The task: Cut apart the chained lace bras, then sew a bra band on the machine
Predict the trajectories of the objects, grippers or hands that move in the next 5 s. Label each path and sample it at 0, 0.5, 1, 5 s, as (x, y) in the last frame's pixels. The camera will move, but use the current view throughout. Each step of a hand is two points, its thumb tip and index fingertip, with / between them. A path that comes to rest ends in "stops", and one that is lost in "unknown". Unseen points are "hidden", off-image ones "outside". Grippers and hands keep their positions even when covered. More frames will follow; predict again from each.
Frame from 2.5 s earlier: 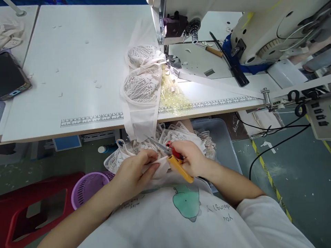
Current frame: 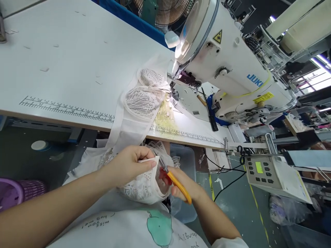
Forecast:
red and orange handled scissors: (170, 174) (165, 178) (164, 179) (135, 169)
pale lace bra: (145, 184) (140, 186) (137, 188) hidden
pale lace bra: (144, 96) (144, 96) (144, 96) (85, 195)
left hand: (157, 162)/(148, 169) (156, 161)/(146, 166) (154, 162)/(146, 166) (83, 180)/(79, 191)
right hand: (175, 194)/(165, 183) (163, 196)/(166, 186) (156, 197)/(164, 187) (142, 175)/(140, 174)

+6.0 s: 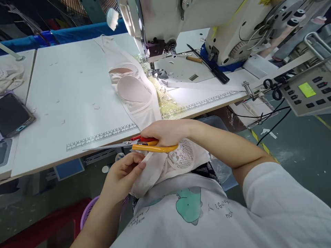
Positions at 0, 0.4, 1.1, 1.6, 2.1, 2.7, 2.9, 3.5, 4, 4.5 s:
red and orange handled scissors: (136, 145) (134, 144) (133, 147) (171, 165) (160, 165) (169, 155) (165, 157) (214, 144) (173, 172) (179, 159)
pale lace bra: (165, 163) (167, 159) (168, 162) (149, 170) (145, 173) (152, 172) (161, 173) (164, 162) (163, 166) (156, 170)
left hand: (147, 162)/(145, 167) (149, 158)/(144, 161) (150, 153)/(151, 151) (139, 153)/(139, 158) (137, 156)/(136, 165) (145, 162)/(148, 162) (156, 167)/(155, 159) (151, 171)/(151, 176) (161, 166)/(158, 174) (130, 172)/(138, 169)
right hand: (151, 150)/(155, 143) (151, 147)/(154, 141) (150, 149)/(153, 143) (169, 183)/(180, 167) (156, 180)/(167, 171) (157, 171)/(171, 162) (160, 169)/(171, 162) (205, 147)/(212, 151) (174, 160)/(176, 166) (178, 164)/(183, 160)

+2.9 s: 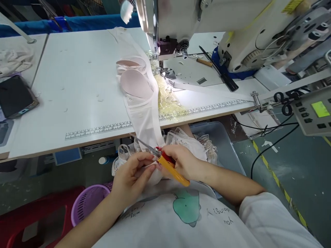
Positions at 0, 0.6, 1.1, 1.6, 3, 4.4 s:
red and orange handled scissors: (162, 159) (215, 152) (169, 176) (176, 163) (189, 142) (179, 160)
pale lace bra: (156, 175) (161, 164) (159, 168) (152, 171) (167, 169) (154, 175)
left hand: (152, 168)/(152, 159) (147, 171)/(146, 176) (157, 167)/(153, 175) (125, 170)/(134, 167) (166, 151)/(166, 142) (160, 148)/(155, 159)
right hand: (156, 171)/(168, 165) (205, 154)/(211, 159) (171, 163)/(172, 170) (175, 167)/(181, 164) (169, 153)/(175, 146) (179, 179)/(183, 166)

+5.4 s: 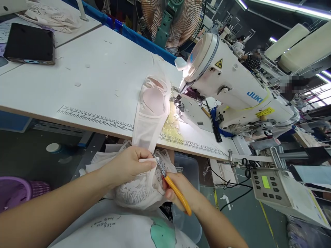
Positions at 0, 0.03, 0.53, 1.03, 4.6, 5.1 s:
red and orange handled scissors: (169, 180) (169, 180) (175, 175) (155, 194) (179, 176) (132, 200)
pale lace bra: (141, 189) (141, 189) (142, 185) (130, 187) hidden hidden
pale lace bra: (154, 99) (154, 99) (154, 99) (154, 99) hidden (150, 167)
left hand: (156, 163)/(146, 169) (155, 163)/(146, 169) (154, 161)/(144, 168) (140, 161)/(130, 166) unknown
right hand: (165, 195)/(167, 192) (164, 194)/(167, 192) (163, 183)/(172, 185) (156, 191)/(151, 185) (172, 177)/(177, 177) (131, 229)/(137, 213)

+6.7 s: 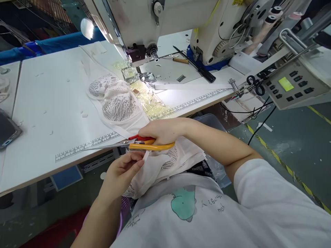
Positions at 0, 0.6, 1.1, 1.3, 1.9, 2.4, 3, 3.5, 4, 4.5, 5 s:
red and orange handled scissors: (132, 144) (130, 145) (131, 146) (161, 143) (160, 168) (161, 166) (162, 155) (185, 139) (165, 156) (180, 167) (180, 139)
pale lace bra: (161, 164) (162, 163) (162, 165) (149, 168) (145, 168) (144, 170) (152, 176) (156, 164) (148, 177) (146, 177) (160, 175)
left hand: (144, 161)/(143, 164) (145, 156)/(143, 155) (146, 153)/(145, 154) (137, 154)/(137, 162) (133, 159)/(132, 168) (133, 160)/(133, 168) (154, 167)/(154, 163) (147, 167)/(150, 170) (135, 173)/(144, 166) (129, 167)/(131, 169) (157, 156)/(157, 138)
right hand: (148, 148)/(152, 142) (148, 150)/(151, 143) (146, 152)/(149, 144) (154, 164)/(160, 153) (157, 185)/(170, 173) (155, 177)/(167, 172) (159, 167)/(168, 163) (178, 145)/(180, 146) (164, 166)/(170, 162) (172, 174)/(182, 170) (166, 156)/(167, 151)

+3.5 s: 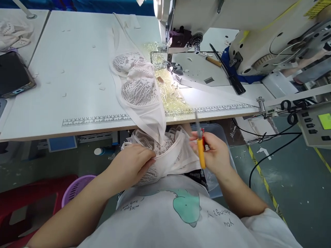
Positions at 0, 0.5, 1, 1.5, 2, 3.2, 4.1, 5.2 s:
red and orange handled scissors: (200, 143) (173, 154) (186, 169) (201, 142) (201, 149) (183, 159) (199, 156) (182, 157)
pale lace bra: (163, 158) (151, 169) (151, 169) (170, 173) (166, 174) (156, 173) (152, 169) (152, 172)
left hand: (153, 160)/(154, 163) (139, 162)/(148, 157) (138, 155)/(139, 157) (172, 153)/(179, 134) (179, 155)/(176, 160) (167, 147)/(156, 156) (161, 148)/(156, 157) (143, 150)/(144, 161)
right hand: (191, 147)/(192, 149) (170, 163)/(178, 161) (176, 174)/(187, 172) (181, 156)/(182, 150) (180, 152)/(187, 150) (184, 180)/(190, 167) (186, 168)/(184, 157) (174, 169)/(191, 158)

